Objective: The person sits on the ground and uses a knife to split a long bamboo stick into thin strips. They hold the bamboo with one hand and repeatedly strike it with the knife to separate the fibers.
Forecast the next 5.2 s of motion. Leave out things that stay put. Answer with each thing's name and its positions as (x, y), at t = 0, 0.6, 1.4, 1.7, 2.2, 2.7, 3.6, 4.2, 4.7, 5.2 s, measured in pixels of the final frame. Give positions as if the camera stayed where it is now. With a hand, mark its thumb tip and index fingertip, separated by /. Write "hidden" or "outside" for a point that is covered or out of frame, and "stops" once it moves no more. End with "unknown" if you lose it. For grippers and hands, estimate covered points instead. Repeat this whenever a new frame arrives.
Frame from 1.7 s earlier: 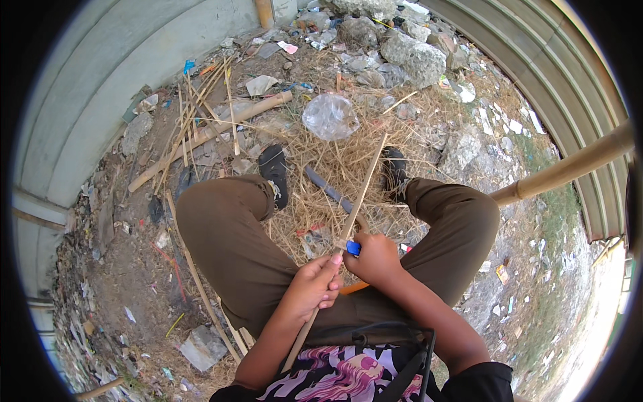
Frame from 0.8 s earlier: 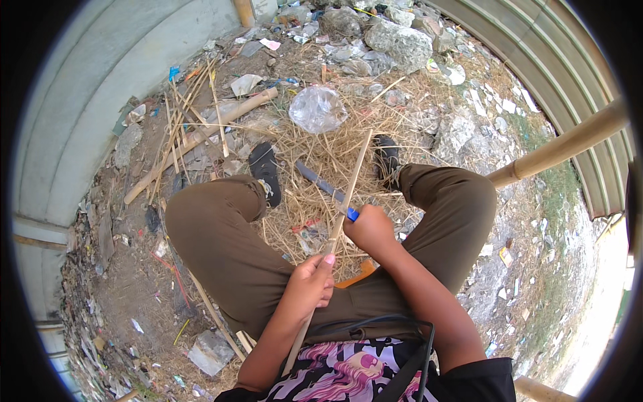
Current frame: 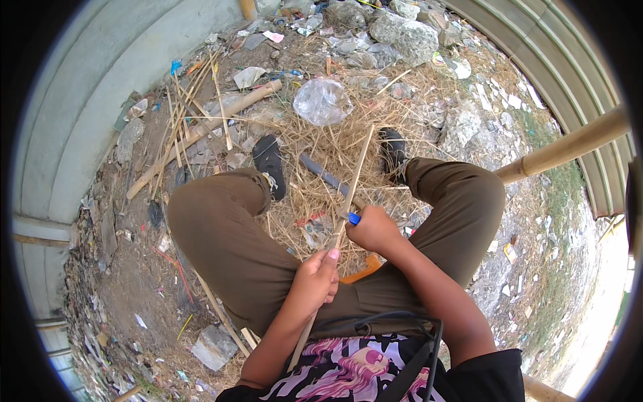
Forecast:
long flat bamboo strip: (339, 235) (340, 234) (341, 230) (339, 232) (344, 233) (350, 241) (353, 219) (358, 226) (358, 218) (361, 221)
blue-handled utility knife: (354, 218) (354, 220) (355, 241) (362, 215) (360, 241) (387, 177) (389, 186) (380, 240) (404, 171) (413, 156)
left hand: (336, 249)/(333, 267) (337, 253)/(334, 271) (337, 254)/(335, 273) (337, 255)/(335, 272) (339, 256)/(339, 272) (343, 264)/(341, 281) (336, 265)/(333, 288) (340, 266)/(341, 288) (342, 266)/(344, 287) (345, 271)/(347, 289)
right hand: (352, 226)/(357, 224) (352, 226)/(363, 226) (352, 246)/(364, 250) (360, 219)/(373, 225) (354, 244)/(365, 247) (375, 190)/(386, 196) (383, 185)/(398, 188) (377, 240)/(389, 239) (394, 183)/(403, 190) (410, 159)/(422, 166)

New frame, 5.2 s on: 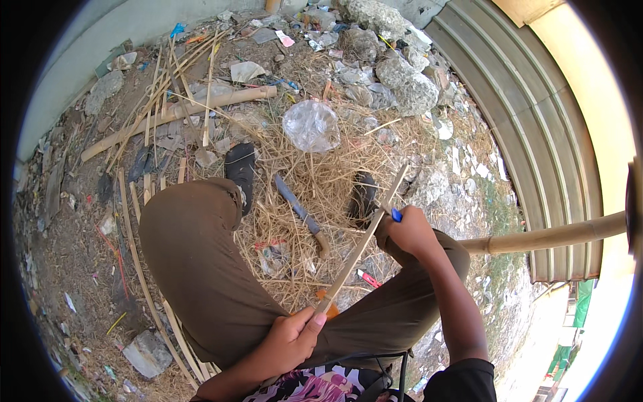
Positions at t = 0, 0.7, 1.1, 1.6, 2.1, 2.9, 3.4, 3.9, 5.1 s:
long flat bamboo strip: (345, 272) (345, 277) (347, 274) (357, 273) (357, 259) (340, 271) (342, 270) (340, 273) (340, 267)
blue-handled utility knife: (396, 215) (367, 271) (369, 264) (420, 197) (434, 183) (370, 256) (343, 299) (351, 280) (379, 220)
left hand: (324, 318)/(320, 334) (326, 320)/(323, 329) (323, 321)/(321, 331) (327, 324)/(318, 339) (327, 322)/(320, 336) (322, 321)/(311, 330) stops
right hand: (393, 218)/(401, 226) (360, 276)/(367, 279) (365, 268)/(371, 274) (410, 206)/(415, 219) (423, 188)/(430, 202) (355, 264)/(360, 269) (341, 300)/(346, 298) (344, 286)/(352, 285) (372, 229)/(379, 236)

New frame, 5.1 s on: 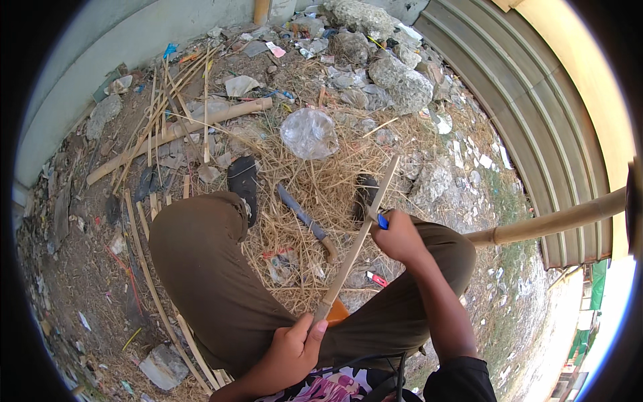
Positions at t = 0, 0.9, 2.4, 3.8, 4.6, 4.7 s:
long flat bamboo strip: (345, 269) (348, 274) (376, 268) (354, 266) stops
blue-handled utility knife: (382, 221) (346, 311) (456, 151) (427, 186) (365, 271) (377, 251)
left hand: (325, 324)/(317, 333) (329, 328)/(322, 331) (333, 337)/(327, 335) (331, 331)/(320, 337) stops
right hand: (375, 230)/(383, 236) (339, 313)/(344, 306) (441, 157)/(442, 170) (411, 189)/(413, 205) (362, 273)/(366, 270) (374, 253)/(378, 254)

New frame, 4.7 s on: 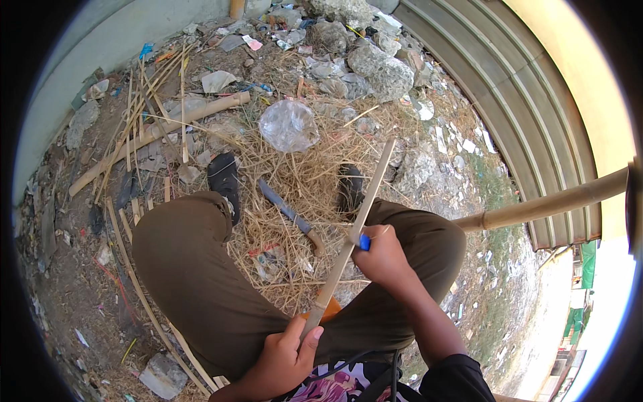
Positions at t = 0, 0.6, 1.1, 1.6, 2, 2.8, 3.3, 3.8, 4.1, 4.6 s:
long flat bamboo strip: (341, 263) (353, 261) (350, 253) (351, 247) (334, 236) (345, 215) (356, 193) (353, 187) (358, 220) (324, 199)
blue-handled utility knife: (364, 242) (438, 173) (395, 210) (384, 214) (378, 168) (374, 211) (338, 217) (339, 199) (416, 164) (309, 238)
left hand: (321, 332)/(312, 335) (320, 335)/(313, 330) (320, 326)/(314, 328) (316, 320)/(311, 337) (305, 318)/(304, 338) (319, 289)/(314, 303) (341, 245)/(325, 256) (337, 248)/(321, 257) (336, 275)/(322, 285) (311, 252)/(301, 263)
right hand: (360, 244)/(364, 245) (423, 172)/(429, 187) (386, 213)/(390, 215) (379, 217)/(386, 215) (375, 172)/(381, 171) (361, 203)/(366, 216) (333, 223)/(339, 219) (336, 199)/(343, 199) (401, 159)/(393, 176) (310, 244)/(315, 237)

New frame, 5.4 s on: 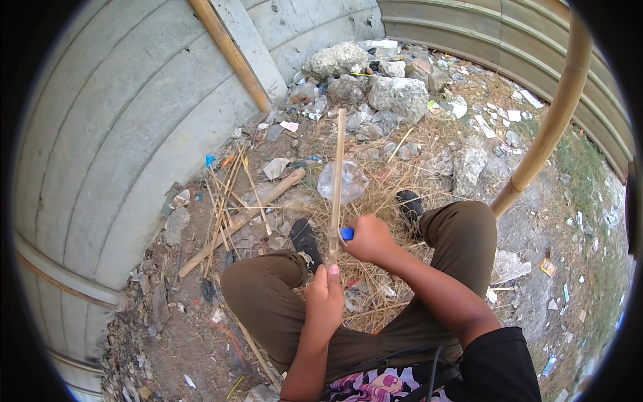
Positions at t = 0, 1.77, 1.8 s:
long flat bamboo strip: (335, 219) (336, 248) (336, 248)
blue-handled utility knife: (347, 234) (360, 217) (361, 216)
left hand: (334, 267)/(334, 282) (329, 316)/(330, 330) (329, 317)/(330, 331)
right hand: (347, 242)/(356, 239) (358, 222)/(365, 220) (359, 221)/(365, 219)

